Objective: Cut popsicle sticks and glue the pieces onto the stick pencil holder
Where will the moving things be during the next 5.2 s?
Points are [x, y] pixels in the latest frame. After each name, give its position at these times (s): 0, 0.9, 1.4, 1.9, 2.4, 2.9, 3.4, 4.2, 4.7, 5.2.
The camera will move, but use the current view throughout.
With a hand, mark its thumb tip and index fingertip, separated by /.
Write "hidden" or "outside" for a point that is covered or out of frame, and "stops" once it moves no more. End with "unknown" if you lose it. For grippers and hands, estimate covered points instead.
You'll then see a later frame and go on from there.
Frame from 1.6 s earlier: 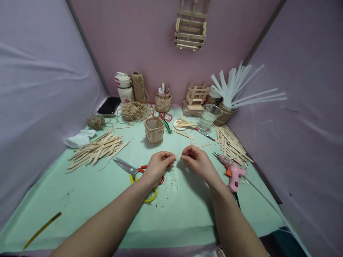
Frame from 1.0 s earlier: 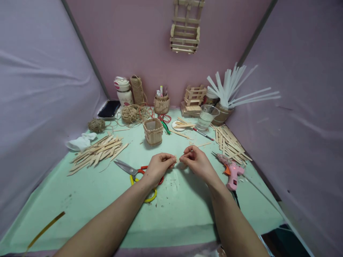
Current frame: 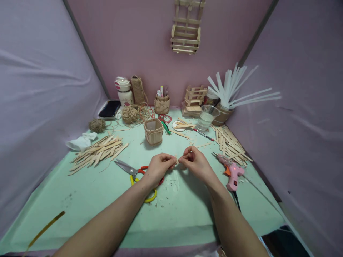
right hand: [180, 159]/[184, 155] [181, 156]/[181, 161] [180, 156]/[181, 162] [179, 156]/[180, 161] [179, 155]/[180, 161] [178, 156]/[179, 161] [178, 157]/[179, 162] [178, 157]/[178, 162] [178, 156]/[179, 163] [178, 157]/[177, 160]

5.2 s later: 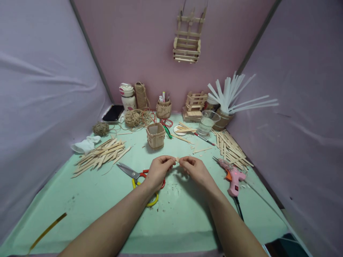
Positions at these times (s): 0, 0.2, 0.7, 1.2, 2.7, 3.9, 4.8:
left hand: [177, 158]/[176, 161] [177, 157]/[176, 161] [176, 157]/[177, 161] [176, 161]/[176, 163] [177, 161]/[172, 154] [177, 164]/[174, 156] [174, 155]/[166, 148]
right hand: [179, 161]/[178, 164] [179, 161]/[179, 165] [179, 162]/[180, 167] [178, 167]/[179, 169] [180, 163]/[180, 166] [180, 163]/[180, 167] [228, 182]/[234, 194]

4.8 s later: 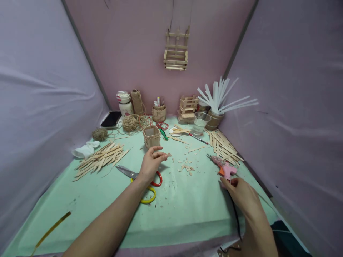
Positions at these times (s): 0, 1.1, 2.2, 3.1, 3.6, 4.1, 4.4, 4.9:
pink hot glue gun: [226, 169] [203, 176] [200, 178] [199, 178] [199, 178] [234, 184] stops
small cut popsicle stick piece: [169, 155] [161, 161] [167, 175] [166, 176] [166, 176] [156, 157] [158, 158] [166, 160]
left hand: [169, 153]/[162, 148] [158, 163]/[161, 160] [159, 179]/[166, 182] [159, 180]/[166, 183] [159, 180]/[166, 183] [152, 156]/[143, 147] [156, 157]/[149, 154] [164, 161]/[156, 158]
right hand: [221, 177]/[227, 187] [199, 182]/[197, 180] [199, 186]/[199, 187] [198, 185]/[199, 187] [197, 185]/[201, 190] [228, 183]/[230, 192] [227, 186]/[234, 194] [175, 167]/[173, 170]

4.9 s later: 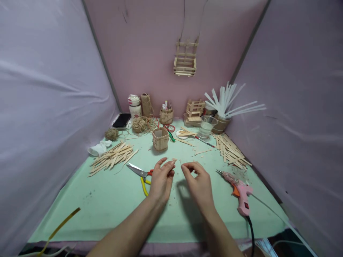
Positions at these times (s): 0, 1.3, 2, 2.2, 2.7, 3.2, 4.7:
popsicle stick pencil holder: [160, 138] [160, 138] [167, 147] [169, 151] stops
small cut popsicle stick piece: [175, 160] [178, 150] [176, 147] [177, 149] [175, 149] stops
left hand: [174, 161]/[166, 158] [163, 150]/[146, 133] [171, 149]/[165, 138] [174, 153]/[170, 143] [175, 154]/[170, 143] [174, 150]/[168, 141] [175, 151]/[169, 142]
right hand: [185, 166]/[183, 169] [180, 150]/[180, 154] [179, 147]/[178, 150] [180, 150]/[179, 154] [180, 150]/[179, 154] [178, 149]/[179, 154] [176, 146]/[178, 150]

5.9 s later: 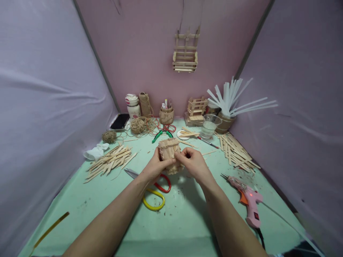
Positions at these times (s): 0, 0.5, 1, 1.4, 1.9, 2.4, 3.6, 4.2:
popsicle stick pencil holder: [170, 156] [171, 156] [171, 156] [171, 156] [172, 156] [164, 150] stops
left hand: [176, 159]/[169, 145] [177, 159]/[170, 145] [177, 160]/[170, 145] [177, 159]/[170, 145] [177, 159]/[171, 146] [170, 159]/[164, 138] [182, 175]/[188, 176] [185, 174]/[188, 175]
right hand: [175, 153]/[183, 159] [176, 154]/[184, 160] [176, 155]/[185, 160] [176, 154]/[185, 158] [178, 152]/[186, 157] [206, 155]/[209, 162] [209, 165]/[206, 167] [204, 167]/[202, 171]

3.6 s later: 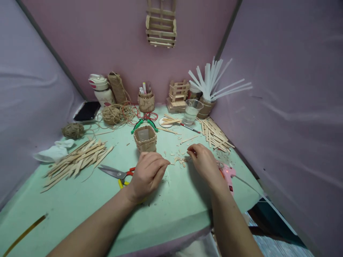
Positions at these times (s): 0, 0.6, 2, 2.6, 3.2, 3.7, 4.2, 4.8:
left hand: [163, 166]/[170, 166] [167, 164]/[171, 164] [167, 158]/[166, 162] [166, 157]/[164, 160] [166, 155]/[164, 159] [166, 156]/[165, 159] [167, 156]/[165, 159] [167, 162]/[166, 164]
right hand: [191, 151]/[188, 154] [186, 154]/[185, 157] [188, 155]/[185, 156] [181, 153]/[179, 155] [170, 152]/[170, 156] [166, 155]/[168, 159] [166, 156]/[168, 160] [173, 163]/[174, 167]

